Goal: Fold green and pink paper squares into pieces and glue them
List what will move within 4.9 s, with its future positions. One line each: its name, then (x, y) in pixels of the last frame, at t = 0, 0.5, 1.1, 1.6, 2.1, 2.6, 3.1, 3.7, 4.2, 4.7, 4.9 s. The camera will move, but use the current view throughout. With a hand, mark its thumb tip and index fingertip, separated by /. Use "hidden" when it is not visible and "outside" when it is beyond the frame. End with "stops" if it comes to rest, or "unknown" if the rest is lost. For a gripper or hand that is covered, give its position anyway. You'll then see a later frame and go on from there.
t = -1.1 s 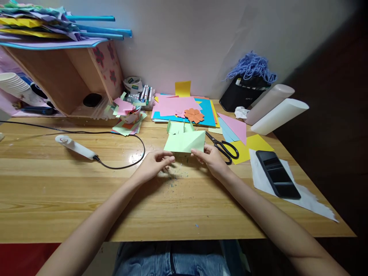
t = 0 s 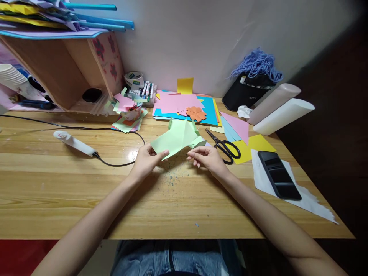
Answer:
light green paper square: (174, 140) (182, 146) (180, 148) (179, 150) (176, 154) (176, 158) (176, 156) (175, 155) (175, 155) (176, 152) (176, 152)
left hand: (170, 152)/(167, 146) (175, 158)/(174, 154) (172, 159)/(171, 149) (171, 160)/(171, 149) (167, 159)/(166, 140) unknown
right hand: (188, 154)/(188, 156) (190, 154)/(189, 158) (205, 141)/(201, 137) (200, 146)/(201, 135) (192, 165)/(194, 168) (195, 166)/(188, 166) (194, 171)/(193, 171) (188, 160)/(193, 162) (187, 159)/(192, 161) (186, 161)/(182, 161) (185, 166)/(178, 166)

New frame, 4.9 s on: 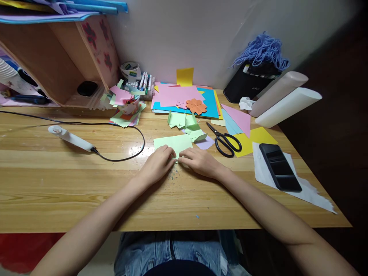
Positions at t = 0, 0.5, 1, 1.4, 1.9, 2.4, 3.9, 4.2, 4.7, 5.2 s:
light green paper square: (175, 146) (176, 148) (175, 150) (176, 149) (180, 152) (182, 163) (178, 168) (180, 167) (182, 167) (179, 168)
left hand: (175, 160)/(175, 159) (173, 162)/(173, 159) (158, 164)/(169, 160) (169, 170)/(172, 158) (171, 156)/(173, 156) (172, 156)/(175, 147) (176, 158)/(177, 154) (180, 162)/(178, 154) (180, 163)/(177, 154) (178, 162)/(176, 151)
right hand: (184, 160)/(178, 160) (187, 162)/(186, 166) (199, 159)/(196, 165) (197, 160)/(190, 160) (192, 154)/(189, 153) (188, 148)/(191, 152) (187, 161)/(178, 157) (189, 164)/(181, 160) (200, 166)/(204, 172) (190, 161)/(184, 158)

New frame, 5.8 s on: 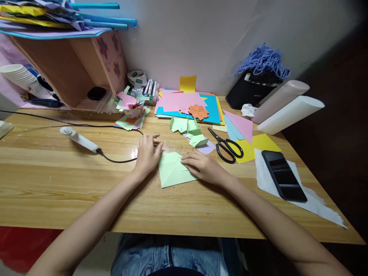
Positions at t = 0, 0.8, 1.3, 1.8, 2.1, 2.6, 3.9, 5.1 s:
left hand: (165, 148)/(163, 139) (170, 162)/(165, 155) (168, 154)/(166, 153) (164, 159)/(176, 154) (168, 159)/(178, 155) (167, 160)/(177, 155) (172, 162)/(176, 158) (168, 166)/(175, 161)
right hand: (188, 165)/(181, 165) (188, 166)/(180, 165) (187, 165)/(177, 161) (185, 165)/(177, 161) (184, 165)/(177, 161) (183, 164)/(178, 161) (182, 162)/(174, 152) (181, 159)/(174, 152)

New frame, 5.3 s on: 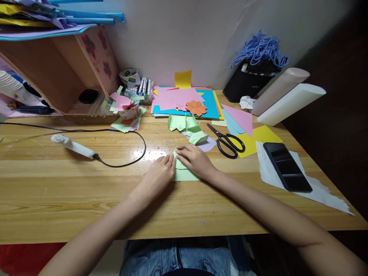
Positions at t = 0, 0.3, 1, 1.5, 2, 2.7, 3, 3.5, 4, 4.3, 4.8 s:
light green paper square: (181, 169) (180, 168) (175, 170) (180, 169) (174, 170) (176, 169) (178, 163) (178, 157) stops
left hand: (169, 167)/(177, 160) (166, 173)/(172, 165) (174, 161)/(173, 155) (166, 168)/(168, 169) (165, 163)/(155, 169) (173, 164)/(171, 156) (170, 159)/(168, 159) (173, 164)/(174, 166) (175, 159)/(169, 163) (175, 158)/(166, 162) (175, 159)/(165, 162)
right hand: (179, 156)/(175, 153) (177, 159)/(176, 154) (176, 168)/(174, 153) (177, 165)/(175, 155) (178, 162)/(176, 155) (179, 162)/(175, 154) (185, 156)/(184, 156) (188, 165)/(183, 165) (185, 159)/(187, 161) stops

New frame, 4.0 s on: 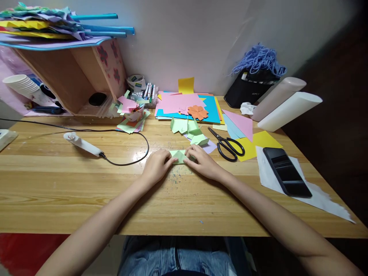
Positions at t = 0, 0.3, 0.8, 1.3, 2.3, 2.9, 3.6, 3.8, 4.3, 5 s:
light green paper square: (179, 157) (179, 157) (179, 157) (178, 156) (183, 157) (181, 156) (180, 164) (181, 168) (183, 169) (184, 173)
left hand: (176, 160)/(171, 163) (176, 158)/(167, 162) (176, 160)/(166, 163) (176, 161)/(181, 154) (167, 162)/(180, 156) (180, 164)/(183, 155) (178, 159)/(182, 158) (181, 161)/(182, 163) (183, 162)/(182, 166) (183, 168)/(181, 169)
right hand: (186, 160)/(188, 161) (184, 159)/(188, 160) (183, 160)/(189, 160) (183, 162)/(179, 162) (197, 161)/(195, 163) (187, 160)/(185, 161) (190, 159)/(185, 156) (188, 159)/(186, 160) (188, 158)/(190, 167) (183, 161)/(185, 165)

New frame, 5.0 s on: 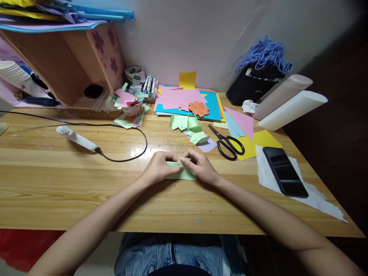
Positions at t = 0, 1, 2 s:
left hand: (182, 166)/(179, 167) (175, 157)/(178, 156) (182, 163)/(180, 156)
right hand: (182, 159)/(184, 163) (185, 157)/(184, 155) (183, 162)/(183, 164)

